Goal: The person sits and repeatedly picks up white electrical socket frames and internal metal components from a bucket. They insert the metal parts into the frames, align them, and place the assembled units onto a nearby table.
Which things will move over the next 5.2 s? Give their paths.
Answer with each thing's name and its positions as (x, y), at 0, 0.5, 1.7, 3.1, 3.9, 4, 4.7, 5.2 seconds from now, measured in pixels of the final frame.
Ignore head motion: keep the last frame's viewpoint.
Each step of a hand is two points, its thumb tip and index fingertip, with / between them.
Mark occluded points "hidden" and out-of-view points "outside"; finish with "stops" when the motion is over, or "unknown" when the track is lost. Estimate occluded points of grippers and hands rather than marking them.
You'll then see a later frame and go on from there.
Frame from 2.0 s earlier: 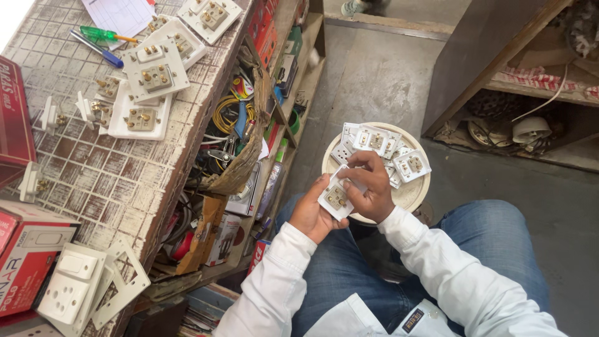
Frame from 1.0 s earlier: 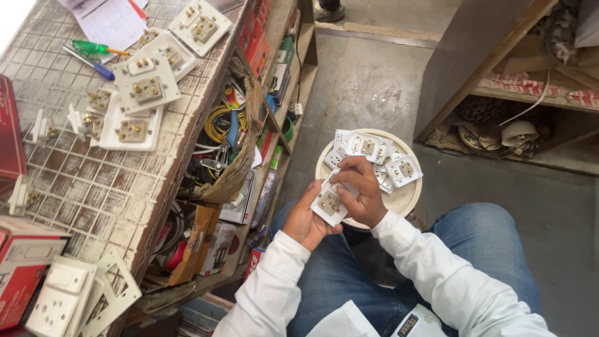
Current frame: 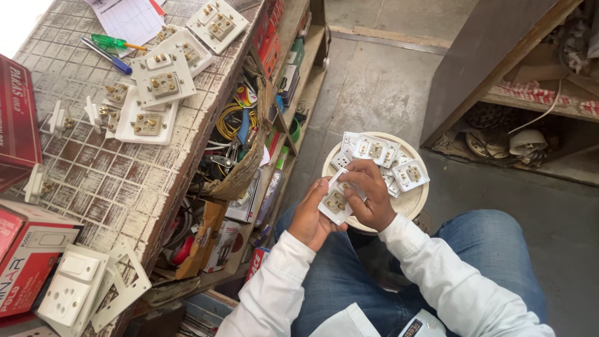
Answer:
white assembled switch and socket board: (337, 198) (338, 199) (338, 189) (124, 201) stops
white frame plate with cutouts: (124, 280) (124, 280) (124, 280) (113, 272) (363, 233) (386, 187) (416, 172) (402, 170)
left hand: (319, 181)/(335, 179) (323, 184)/(338, 181) (354, 207)/(331, 172) (120, 304)/(99, 307) (341, 271)/(344, 260) (297, 222)/(302, 204) (111, 85)/(113, 60) (115, 124)/(118, 87)
right hand: (348, 191)/(343, 179) (351, 190)/(347, 183) (376, 166)/(364, 168) (399, 175)/(399, 167) (375, 218)/(365, 203) (400, 190)/(394, 173) (431, 170)/(425, 159) (420, 169)/(416, 159)

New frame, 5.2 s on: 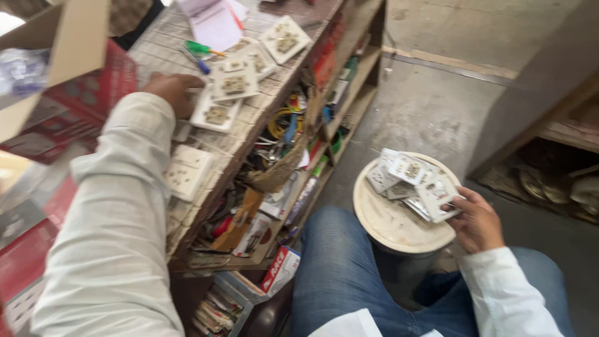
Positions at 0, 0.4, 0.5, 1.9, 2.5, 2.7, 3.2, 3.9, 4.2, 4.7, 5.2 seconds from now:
white frame plate with cutouts: (439, 197) (424, 203) (424, 203) (414, 196) (405, 198) (400, 199) (391, 199) (372, 189) (369, 187) (375, 188) (376, 193)
white five-pin socket module: hidden hidden hidden (405, 186) (411, 209) (402, 207) (392, 206) (376, 195) (372, 194) (378, 195) (380, 199)
left hand: (191, 109)/(200, 80) (175, 128)/(184, 101) (172, 130)/(181, 104) (391, 184)/(400, 175) (395, 218)/(380, 183) (391, 211)/(388, 199) (380, 208)/(378, 199) (366, 201)/(365, 192) (365, 199)/(363, 190) (370, 202)/(366, 190) (371, 204)/(370, 193)
right hand: (457, 198)/(455, 188) (444, 201)/(438, 193) (443, 201)/(438, 193) (423, 209)/(417, 202) (414, 211)/(413, 198) (409, 213)/(409, 200) (410, 209)/(407, 196) (396, 216)/(397, 211) (408, 192)/(405, 187) (390, 202)/(392, 197) (392, 200)/(395, 198)

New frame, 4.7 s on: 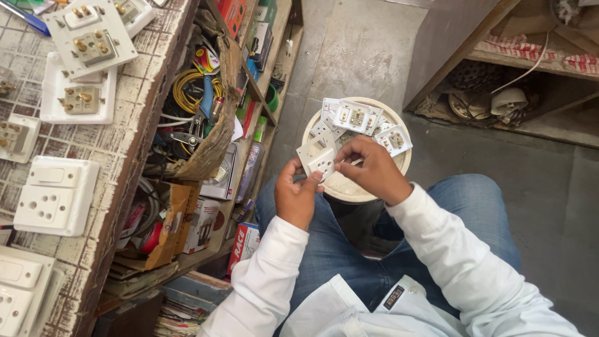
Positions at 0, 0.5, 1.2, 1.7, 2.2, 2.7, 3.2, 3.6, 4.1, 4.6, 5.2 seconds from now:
white frame plate with cutouts: (320, 155) (323, 160) (321, 154) (310, 148) (315, 153) (317, 153) (320, 160) (323, 165) (326, 171) (323, 172) (331, 174)
white five-pin socket module: (325, 164) (328, 167) (328, 160) (319, 153) (324, 155) (326, 156) (328, 159) (332, 164) (327, 169) (324, 170) (334, 172)
left hand: (319, 172)/(311, 159) (320, 173)/(317, 162) (309, 167)/(315, 162) (305, 165)/(305, 160) (313, 170)/(308, 161) (317, 173)/(308, 163) (323, 178)/(319, 165) (325, 187)/(306, 164) (338, 187)/(318, 156) (334, 184)/(317, 158) (340, 189)/(331, 157)
right hand: (339, 168)/(340, 161) (341, 165)/(343, 161) (348, 176)/(348, 173) (356, 144)/(354, 140) (326, 173)/(324, 167) (323, 178)/(329, 172) (343, 152)/(346, 143) (345, 158)/(342, 145) (338, 169)/(331, 151) (336, 170)/(333, 156) (343, 169)/(342, 161)

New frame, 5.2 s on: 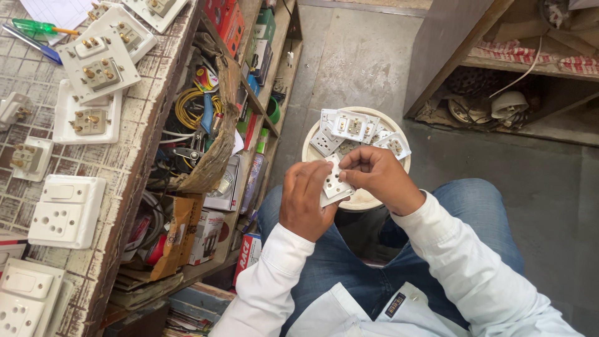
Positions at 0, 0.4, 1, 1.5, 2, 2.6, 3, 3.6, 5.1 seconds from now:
white frame plate with cutouts: (330, 181) (327, 181) (318, 179) (318, 181) (318, 180) (318, 180) (314, 177) (313, 178) (331, 195)
white five-pin socket module: (333, 179) (332, 180) (320, 173) (320, 174) (320, 172) (320, 173) (317, 170) (315, 171) (338, 190)
left hand: (340, 195)/(329, 164) (335, 193)/(332, 168) (296, 174)/(308, 169) (293, 173)/(310, 170) (293, 171)/(311, 168) (296, 172)/(310, 170) (291, 170)/(308, 166) (287, 169)/(311, 164) (315, 177)/(328, 177)
right hand: (342, 176)/(341, 168) (341, 176)/(339, 162) (364, 149)/(362, 148) (346, 176)/(344, 176) (342, 161)/(342, 163) (335, 176)/(335, 169) (333, 177)/(331, 170) (333, 183)/(334, 176) (337, 181)/(336, 174)

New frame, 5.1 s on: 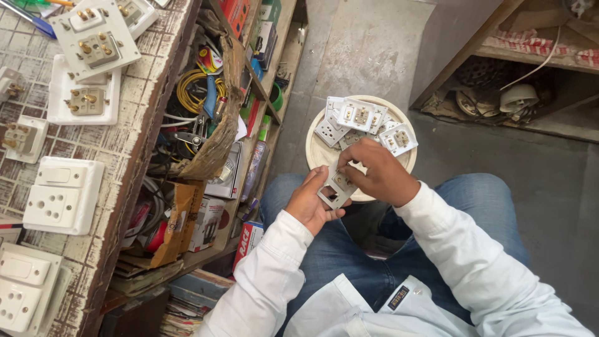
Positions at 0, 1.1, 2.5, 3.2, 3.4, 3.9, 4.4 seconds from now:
white frame plate with cutouts: (337, 186) (336, 188) (337, 190) (332, 157) (326, 160) (321, 159) (318, 159)
white five-pin socket module: (343, 181) (343, 184) (344, 186) (334, 155) (337, 154) hidden hidden
white rocker switch module: (8, 84) (8, 84) (8, 84) (8, 84) (8, 84) (3, 88) (38, 60)
left hand: (321, 167)/(334, 168) (321, 168)/(336, 171) (319, 169)/(337, 172) (334, 187)/(309, 145) (312, 159)/(306, 147) (314, 146)/(309, 132) (312, 147)/(312, 136)
right hand: (343, 172)/(343, 165) (354, 177)/(343, 173) (352, 170)/(347, 177) (352, 158)/(350, 145) (348, 155)/(351, 141) (21, 89)/(9, 87) (46, 90)/(54, 61)

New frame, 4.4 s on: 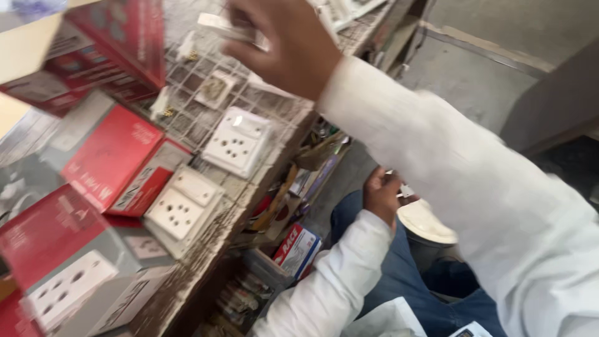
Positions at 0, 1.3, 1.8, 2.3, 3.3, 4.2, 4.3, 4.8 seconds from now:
white frame plate with cutouts: (401, 186) (432, 198) (397, 180) (402, 187) (414, 201) (409, 203) (395, 188) (403, 185)
white five-pin socket module: hidden (443, 196) (407, 179) (412, 186) (425, 204) (419, 207) (405, 190) (411, 181)
white rocker switch module: (227, 27) (413, 201) (386, 182) (391, 187) (404, 197) (399, 199) (385, 188) (393, 190)
left hand: (400, 174)/(401, 164) (410, 195)/(412, 183) (384, 176)/(388, 165) (391, 180)/(392, 169) (405, 193)/(406, 183) (400, 194)/(402, 184) (387, 183)/(388, 175) (388, 178)/(385, 175)
right hand: (245, 54)/(262, 34) (458, 212)/(461, 205) (417, 212)/(416, 199) (409, 217)/(407, 211) (447, 182)/(445, 180) (435, 188)/(433, 186) (433, 190)/(431, 187) (406, 205)/(405, 200)

